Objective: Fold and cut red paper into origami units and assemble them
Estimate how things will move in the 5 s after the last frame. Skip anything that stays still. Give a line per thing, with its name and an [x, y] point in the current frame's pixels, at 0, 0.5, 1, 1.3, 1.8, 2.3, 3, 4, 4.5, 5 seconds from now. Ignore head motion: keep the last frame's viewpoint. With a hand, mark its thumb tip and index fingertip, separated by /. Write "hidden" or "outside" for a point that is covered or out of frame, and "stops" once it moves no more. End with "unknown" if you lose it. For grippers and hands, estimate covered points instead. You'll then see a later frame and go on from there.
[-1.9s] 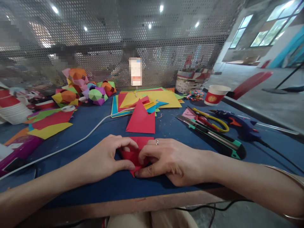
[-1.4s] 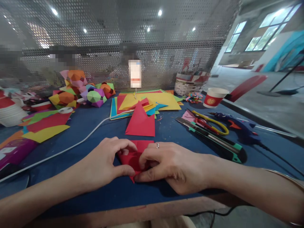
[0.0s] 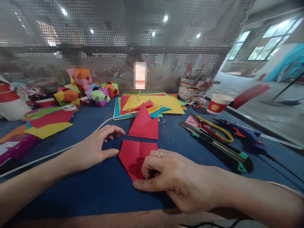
creased red origami paper: [138, 160] [140, 158] [147, 160] [147, 165] [142, 164] [141, 163] [144, 160] [144, 159] [141, 150] [144, 165]
left hand: [119, 146]/[123, 135] [129, 188]/[142, 179] [122, 169]/[138, 169] [115, 171]/[138, 178] [116, 185]/[142, 194] [111, 184]/[140, 191] [124, 195]/[150, 190] [129, 198]/[146, 188] [127, 179]/[134, 178] [125, 187]/[140, 180]
right hand: [158, 187]/[134, 190] [167, 147]/[147, 145] [157, 159]/[153, 167] [160, 177]/[150, 185] [148, 174]/[154, 171] [146, 167]/[154, 166] [146, 176]/[149, 159] [152, 146]/[150, 137] [164, 150]/[148, 146] [156, 180]/[156, 184]

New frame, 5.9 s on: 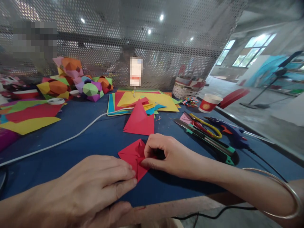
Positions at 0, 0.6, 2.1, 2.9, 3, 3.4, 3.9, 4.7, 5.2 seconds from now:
creased red origami paper: [136, 158] [136, 157] [139, 159] [140, 127] [139, 126] [123, 116] [128, 117] [124, 123] [122, 129]
left hand: [120, 195]/[139, 186] [127, 201]/[145, 181] unknown
right hand: [140, 164]/[149, 161] [141, 164]/[150, 161] [152, 159]/[149, 149] [143, 141]/[142, 131] [142, 140]/[143, 139] [123, 117]/[124, 120] [127, 122]/[128, 122] [124, 129]/[126, 128] [124, 134]/[127, 133]

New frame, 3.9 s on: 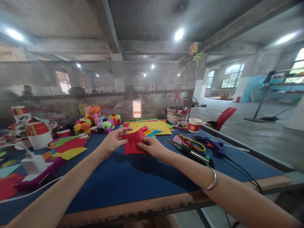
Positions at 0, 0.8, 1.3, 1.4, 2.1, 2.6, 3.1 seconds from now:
creased red origami paper: [134, 141] [132, 146] [131, 149] [131, 148] [135, 139] [136, 138] [139, 139]
left hand: [130, 142]/[133, 131] [132, 132]/[131, 139] [137, 138]/[131, 141] [136, 136]/[132, 140] [137, 137]/[132, 143] [135, 142]/[133, 141] [135, 142]/[132, 134]
right hand: [134, 145]/[134, 146] [132, 150]/[133, 150] [132, 153]/[134, 154] [132, 152]/[134, 151] [134, 146]/[138, 149] unknown

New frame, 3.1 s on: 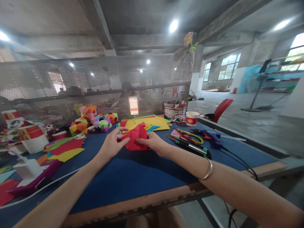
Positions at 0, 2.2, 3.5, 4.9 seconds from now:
creased red origami paper: [137, 136] [133, 136] [131, 138] [141, 165]
left hand: [131, 139]/[128, 131] [126, 133]/[126, 128] [128, 137]/[128, 127] [135, 172]/[139, 175]
right hand: [133, 139]/[133, 139] [138, 130]/[138, 130] [135, 147]/[132, 131] [146, 175]/[149, 177]

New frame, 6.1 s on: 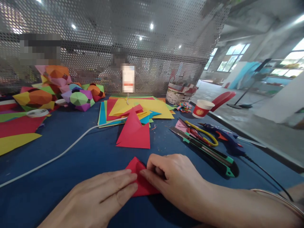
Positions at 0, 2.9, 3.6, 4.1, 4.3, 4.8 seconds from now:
left hand: [110, 197]/[137, 189] outside/[119, 196] outside/[135, 204] [94, 226]/[134, 200] [93, 223]/[135, 201] [93, 216]/[136, 201]
right hand: [143, 170]/[153, 178] [162, 184]/[157, 160] [167, 203]/[136, 200] [172, 202]/[142, 200] [181, 201]/[153, 200] [197, 202]/[172, 200]

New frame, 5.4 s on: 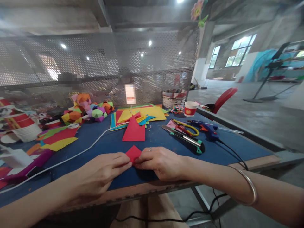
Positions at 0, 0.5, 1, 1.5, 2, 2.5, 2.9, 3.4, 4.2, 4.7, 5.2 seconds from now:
creased red origami paper: [134, 156] [132, 158] [130, 158] [129, 159] [125, 128] [121, 131] [120, 127] [120, 127] [123, 128] stops
left hand: [115, 172]/[135, 169] [97, 172]/[120, 171] [89, 173]/[112, 172] [120, 133]/[128, 132] [118, 121]/[127, 131] [122, 125]/[122, 133] [117, 121]/[121, 124] [117, 122]/[121, 124] [120, 125]/[121, 126] [120, 126]/[121, 125] [121, 134]/[123, 126]
right hand: [147, 167]/[134, 170] [149, 166]/[135, 171] [149, 165]/[135, 171] [133, 159]/[139, 153] [126, 128]/[130, 128] [132, 132]/[127, 137] [131, 132]/[129, 134] [131, 133]/[126, 133] [129, 128]/[131, 124] [136, 131]/[130, 133] [128, 128]/[130, 125]

